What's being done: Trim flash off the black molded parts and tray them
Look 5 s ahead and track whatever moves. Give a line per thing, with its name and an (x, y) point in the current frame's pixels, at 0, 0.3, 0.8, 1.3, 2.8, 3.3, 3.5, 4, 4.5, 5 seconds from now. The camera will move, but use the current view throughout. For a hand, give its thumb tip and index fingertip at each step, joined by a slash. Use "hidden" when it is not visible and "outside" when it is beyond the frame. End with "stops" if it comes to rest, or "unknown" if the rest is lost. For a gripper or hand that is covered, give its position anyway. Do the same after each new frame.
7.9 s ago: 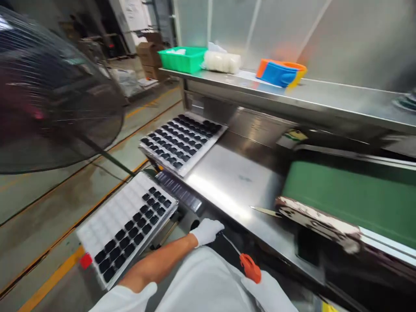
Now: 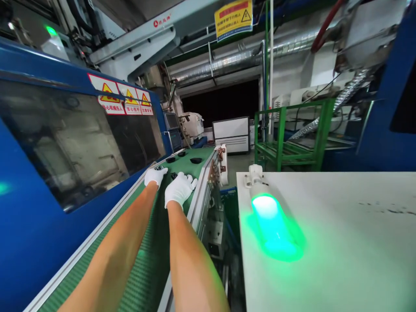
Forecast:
black molded plastic part: (159, 168) (140, 188) hidden hidden hidden hidden hidden hidden hidden hidden
black molded plastic part: (176, 176) (179, 175) outside hidden hidden hidden hidden hidden hidden hidden
left hand: (168, 169)/(163, 173) (149, 179)/(148, 182) unknown
right hand: (182, 180)/(177, 179) (175, 181)/(177, 177) (60, 297)/(78, 286) unknown

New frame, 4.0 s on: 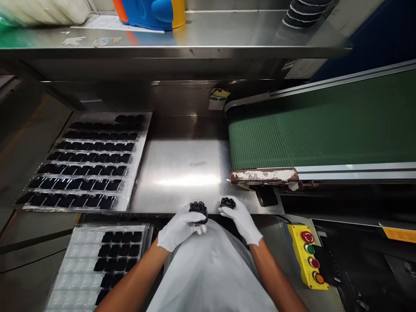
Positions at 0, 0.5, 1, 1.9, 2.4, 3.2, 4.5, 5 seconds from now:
cream-handled trimming knife: hidden (233, 182) (233, 190) (230, 220) (238, 211) (215, 239) (224, 233) (217, 232)
black molded plastic part: (198, 211) (193, 203) (198, 202) (212, 211) (206, 220) (210, 212) (210, 228) (206, 227)
black molded plastic part: (228, 204) (211, 185) stops
left hand: (207, 217)/(206, 219) (201, 210)/(202, 200) (209, 208)/(211, 201) (226, 224)/(224, 208) (221, 221)/(222, 215) (216, 220)/(216, 202) (222, 240)/(228, 239) (215, 241)/(225, 232)
right hand: (220, 208)/(220, 202) (237, 190)/(237, 185) unknown

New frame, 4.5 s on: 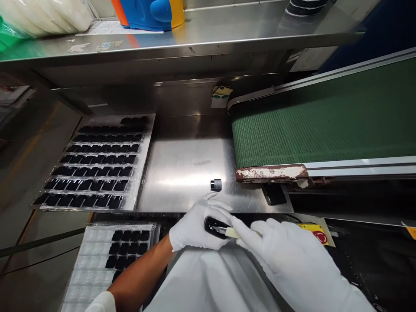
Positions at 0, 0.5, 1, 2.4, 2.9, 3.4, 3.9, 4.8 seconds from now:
cream-handled trimming knife: (230, 232) (223, 232) (223, 230) (233, 184) hidden hidden hidden hidden
black molded plastic part: (215, 227) (211, 226) (212, 226) (198, 191) (198, 190) (198, 188) (201, 186) (206, 181)
black molded plastic part: (216, 185) (216, 185) (216, 185) (216, 185) (213, 185) (211, 192) (219, 190) (218, 184)
left hand: (228, 240)/(234, 239) (221, 240)/(231, 232) (220, 239)/(229, 234) (194, 193)/(202, 188) (193, 188)/(186, 178) (200, 195)/(196, 189) (203, 192)/(200, 184) unknown
right hand: (268, 239)/(232, 218) (259, 243)/(226, 220) (258, 241)/(226, 220) (235, 189)/(232, 188) (214, 189)/(212, 180) (217, 201)/(210, 187) (217, 194)/(219, 189) (230, 212)/(230, 208)

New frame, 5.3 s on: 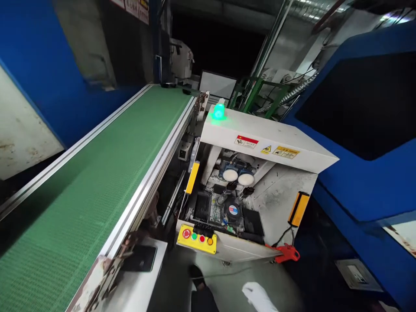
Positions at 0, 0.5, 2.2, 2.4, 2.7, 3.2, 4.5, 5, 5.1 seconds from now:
black molded plastic part: hidden (234, 185) (238, 177) (244, 158) (221, 215) outside (234, 186) stops
black molded plastic part: hidden (247, 193) hidden hidden hidden outside (250, 193) (247, 194) (247, 194)

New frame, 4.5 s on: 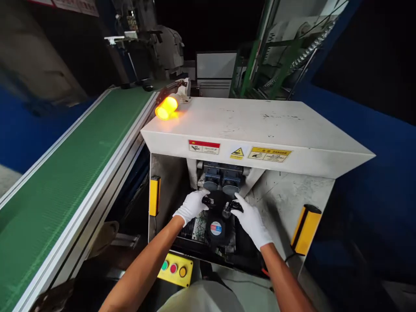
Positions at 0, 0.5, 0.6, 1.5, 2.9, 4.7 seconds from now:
black molded plastic part: (209, 201) (213, 200) (212, 200) hidden outside hidden
black molded plastic part: (234, 206) (232, 206) (232, 206) hidden outside outside
left hand: (204, 209)/(210, 195) (209, 205)/(214, 193) (209, 206)/(215, 193) (219, 195)/(214, 200) outside unknown
right hand: (234, 210)/(233, 195) (232, 208)/(230, 193) (232, 209)/(230, 195) (225, 198)/(224, 206) outside outside

